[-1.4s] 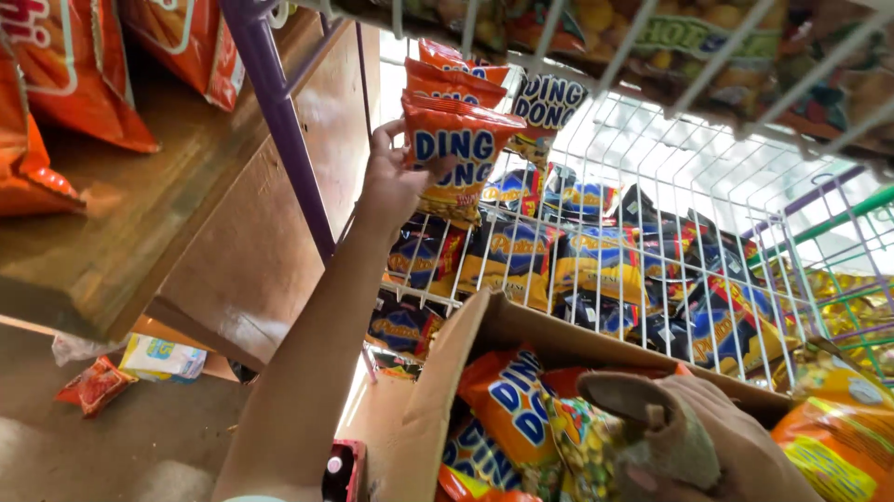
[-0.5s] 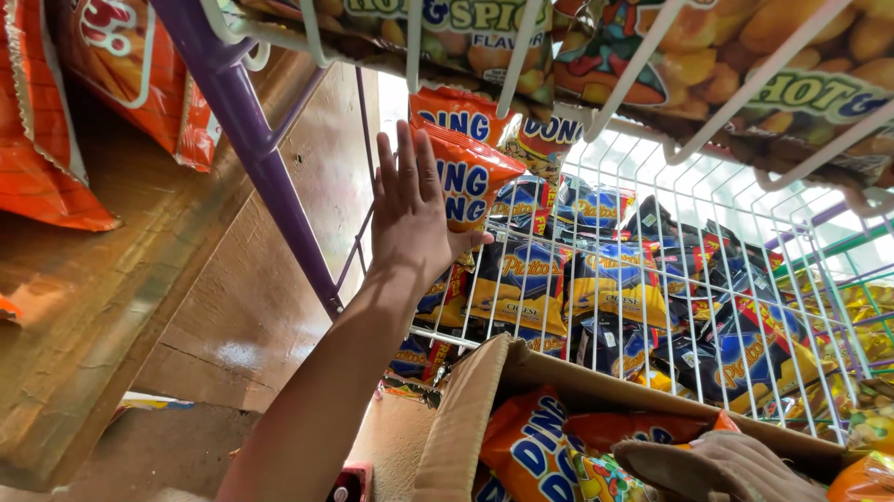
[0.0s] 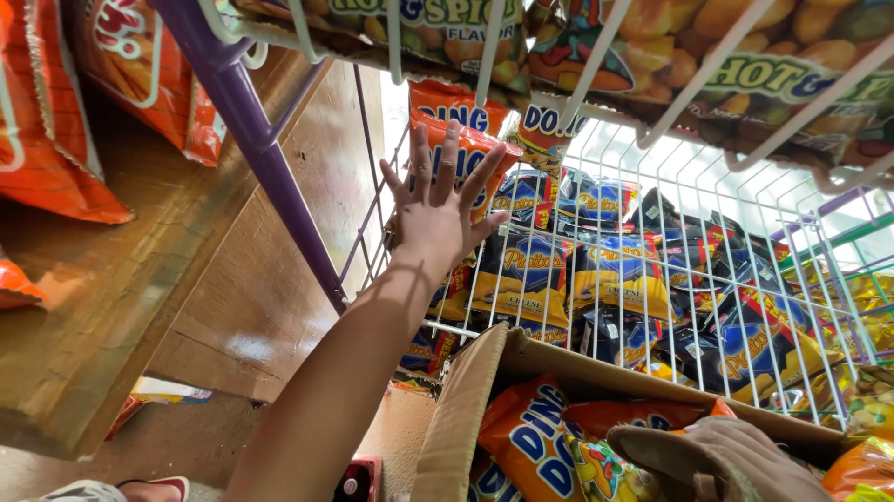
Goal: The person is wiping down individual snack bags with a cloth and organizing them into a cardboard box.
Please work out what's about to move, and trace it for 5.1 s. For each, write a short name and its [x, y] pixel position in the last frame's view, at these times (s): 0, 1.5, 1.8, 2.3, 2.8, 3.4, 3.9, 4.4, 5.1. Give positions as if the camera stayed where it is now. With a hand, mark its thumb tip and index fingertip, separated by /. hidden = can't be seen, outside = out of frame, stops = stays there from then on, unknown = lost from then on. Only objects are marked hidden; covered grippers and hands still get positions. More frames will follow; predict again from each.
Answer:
gray-brown wiping cloth: [677, 460] [679, 465] [681, 469] outside outside outside outside outside outside
orange Ding Dong snack bag: [454, 181] [448, 172] [453, 167] [442, 197] stops
orange Ding Dong snack bag: [535, 441] [535, 441] [535, 441] [535, 441] [639, 485] [689, 435] [658, 445] [693, 458] [724, 456]
left hand: [505, 219]/[499, 147] [504, 231]/[506, 146] [505, 216]/[497, 156] [500, 344]/[503, 289] outside outside/[801, 489] outside/[843, 494] outside/[805, 489] outside
right hand: [757, 476]/[744, 433] [714, 486]/[689, 435] [692, 484]/[677, 441] outside outside/[826, 398] outside outside/[827, 478] outside outside

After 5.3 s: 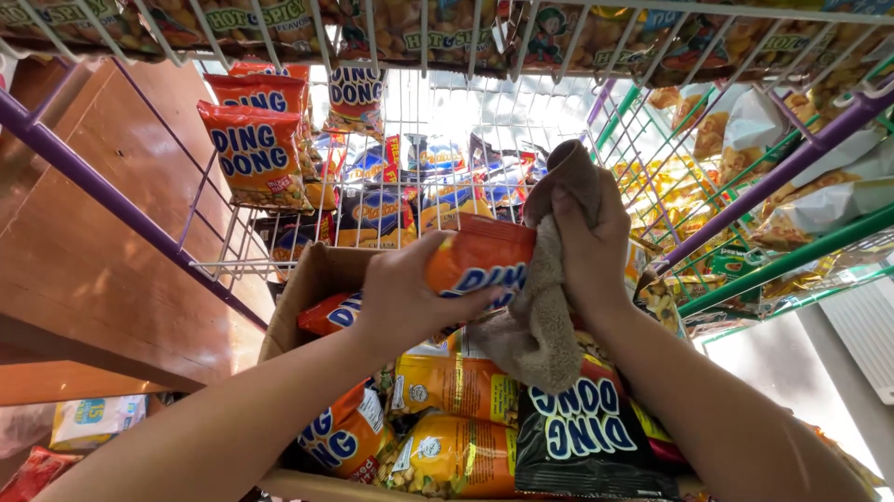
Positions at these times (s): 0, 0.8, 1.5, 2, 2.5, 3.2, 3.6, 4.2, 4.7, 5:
gray-brown wiping cloth: [545, 279] [529, 304] [428, 341] [411, 329] [418, 351] [398, 331] [361, 326] [439, 336] [419, 325] [463, 301]
orange Ding Dong snack bag: [482, 272] [481, 292] [363, 420] [351, 405] [388, 402] [394, 340] [407, 312] [397, 347] [393, 362] [413, 360]
left hand: [501, 293]/[464, 242] [499, 323]/[480, 261] [402, 428]/[369, 355] [373, 400]/[364, 357] [379, 415]/[336, 333] [359, 367]/[350, 327] [349, 376]/[347, 324] [353, 359]/[348, 322] [356, 379]/[347, 321] [357, 464]/[326, 311]
right hand: [555, 193]/[555, 183] [531, 244]/[534, 216] [424, 405]/[407, 319] unknown

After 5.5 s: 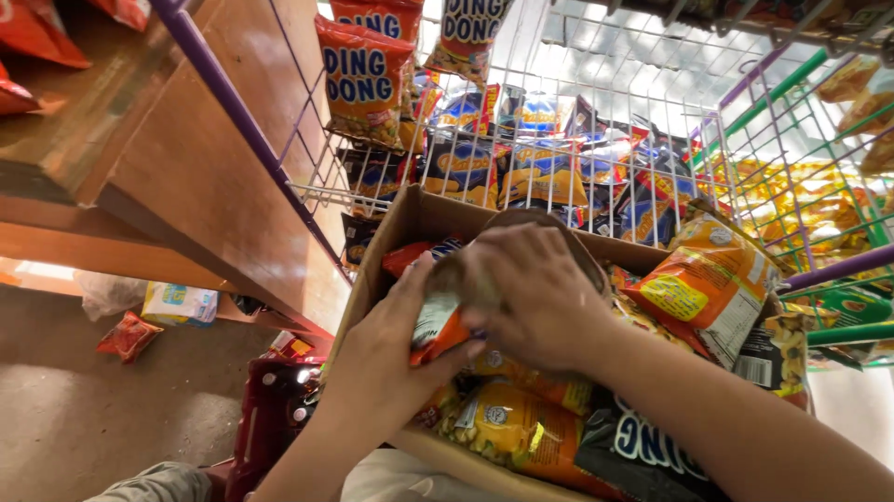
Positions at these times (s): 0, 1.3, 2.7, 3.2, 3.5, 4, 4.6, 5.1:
gray-brown wiping cloth: [489, 265] [508, 283] [542, 294] [566, 329] [503, 331] [473, 308] [563, 271] [509, 298]
orange Ding Dong snack bag: [440, 328] [433, 347] [463, 330] [482, 332] [483, 311] [442, 332] [479, 317] [459, 324]
left hand: [472, 358]/[432, 256] [447, 368]/[431, 300] [454, 356]/[447, 281] [472, 387]/[452, 274] [455, 383]/[456, 319] [442, 352]/[442, 300] [480, 362]/[465, 278] [473, 354]/[453, 268]
right hand: [467, 318]/[467, 251] [470, 332]/[436, 285] [551, 227]/[545, 212] [470, 407]/[433, 407] [478, 369]/[470, 317] [470, 352]/[466, 289] [578, 184]/[559, 181] [486, 303]/[499, 232]

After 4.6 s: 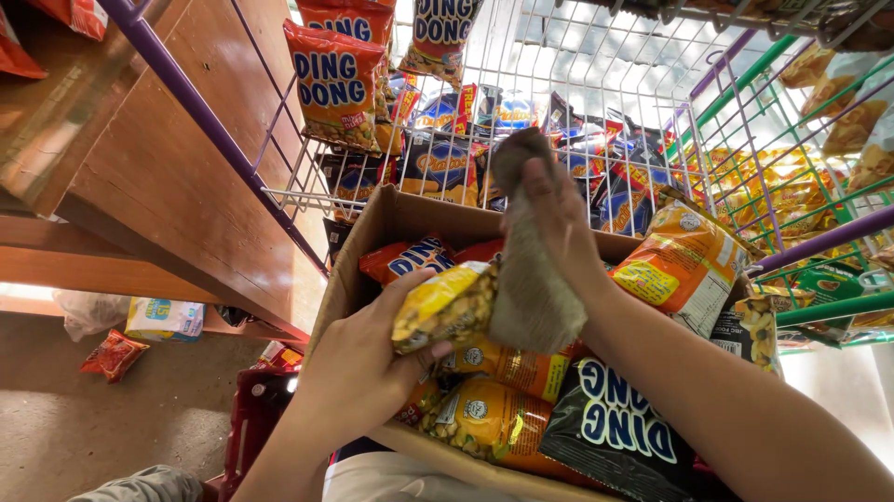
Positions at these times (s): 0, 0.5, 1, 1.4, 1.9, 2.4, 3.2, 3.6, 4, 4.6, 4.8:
gray-brown wiping cloth: [528, 258] [468, 285] [517, 245] [464, 284] [509, 285] [511, 325] [514, 258] [483, 297] [495, 292] [483, 295] [457, 269]
orange Ding Dong snack bag: [444, 307] [426, 315] [419, 289] [427, 313] [434, 313] [453, 341] [420, 286] [391, 281] [418, 285] [419, 312] [398, 321]
left hand: [448, 350]/[429, 270] [441, 344]/[417, 262] [427, 337]/[410, 269] [445, 338]/[422, 282] [433, 356]/[419, 271] [432, 375]/[452, 297] [422, 326]/[417, 277] [390, 318]/[401, 290] [438, 354]/[342, 234] [439, 349]/[406, 306] [428, 340]/[400, 292]
right hand: [534, 172]/[519, 170] [446, 292]/[454, 223] [533, 170]/[500, 189] [449, 287]/[451, 241] [479, 296]/[465, 251] [472, 244]/[466, 268] [544, 186]/[519, 181] [457, 313]/[453, 195] [472, 313]/[468, 256] [444, 281]/[450, 234] [432, 337]/[425, 266]

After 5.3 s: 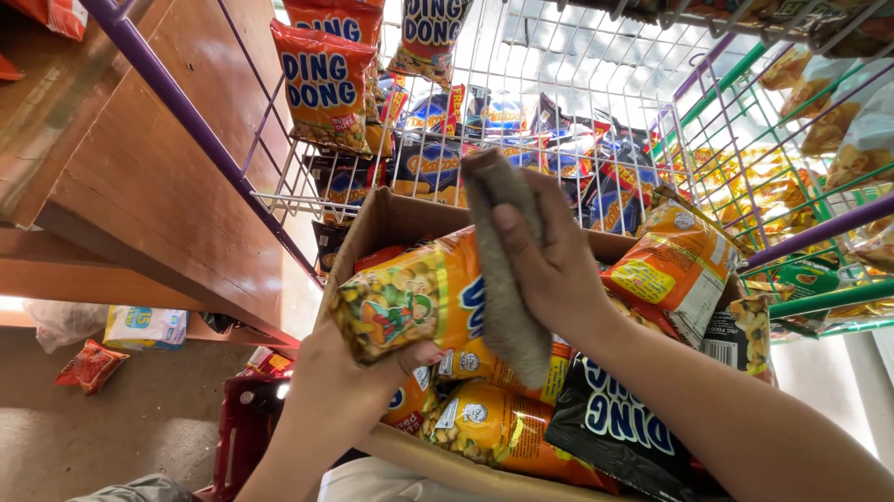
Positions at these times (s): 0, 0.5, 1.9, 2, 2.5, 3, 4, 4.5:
gray-brown wiping cloth: [503, 265] [512, 311] [438, 310] [488, 282] [539, 253] [534, 305] [501, 257] [534, 235]
orange Ding Dong snack bag: [419, 300] [421, 325] [388, 341] [413, 308] [436, 306] [456, 306] [415, 275] [436, 280]
left hand: [439, 344]/[377, 244] [457, 376]/[387, 258] [427, 342]/[393, 304] [430, 337]/[381, 295] [430, 335]/[373, 295] [493, 355]/[466, 259] [424, 286]/[403, 269] [431, 288]/[410, 258]
right hand: [508, 209]/[506, 177] [502, 287]/[501, 241] [439, 334]/[434, 264] [482, 267]/[491, 208] [525, 243]/[539, 190] [525, 294]/[555, 246] [472, 298]/[524, 190] [515, 208]/[520, 183]

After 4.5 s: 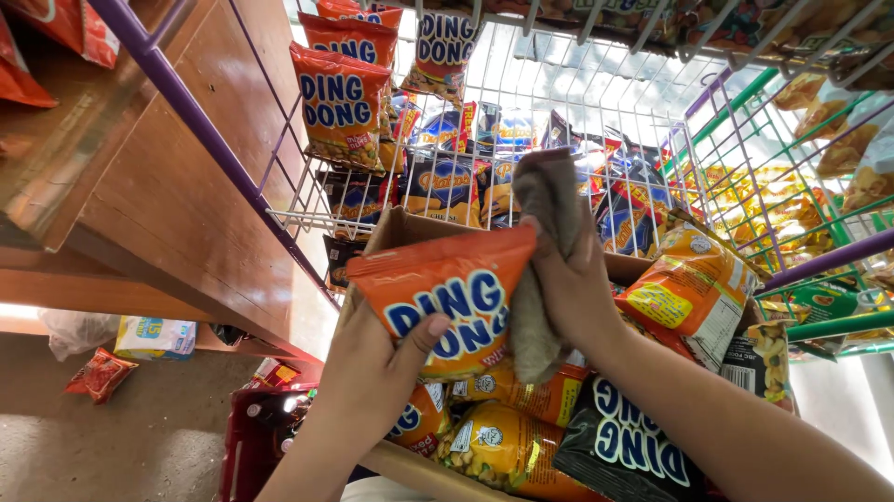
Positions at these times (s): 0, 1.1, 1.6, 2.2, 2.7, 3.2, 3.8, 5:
gray-brown wiping cloth: [542, 258] [483, 275] [483, 269] [480, 274] [474, 273] [542, 277] [567, 254] [640, 263]
orange Ding Dong snack bag: [444, 304] [314, 133] [324, 129] [328, 121] [330, 141] stops
orange Ding Dong snack bag: [408, 283] [408, 283] [408, 283] [408, 283] [408, 283] [428, 310] [444, 291] [549, 265]
left hand: [440, 314]/[419, 282] [300, 123]/[276, 94] [297, 142]/[284, 77] [370, 176]/[310, 78] [358, 151]/[309, 87] [452, 306]/[406, 282] [445, 266]/[417, 256] [608, 339]/[555, 212]
right hand: [524, 232]/[529, 206] [438, 353]/[415, 333] [440, 334]/[418, 323] [429, 345]/[416, 327] [422, 338]/[408, 294] [516, 238]/[518, 200] [542, 221]/[549, 185] [654, 185]/[650, 180]

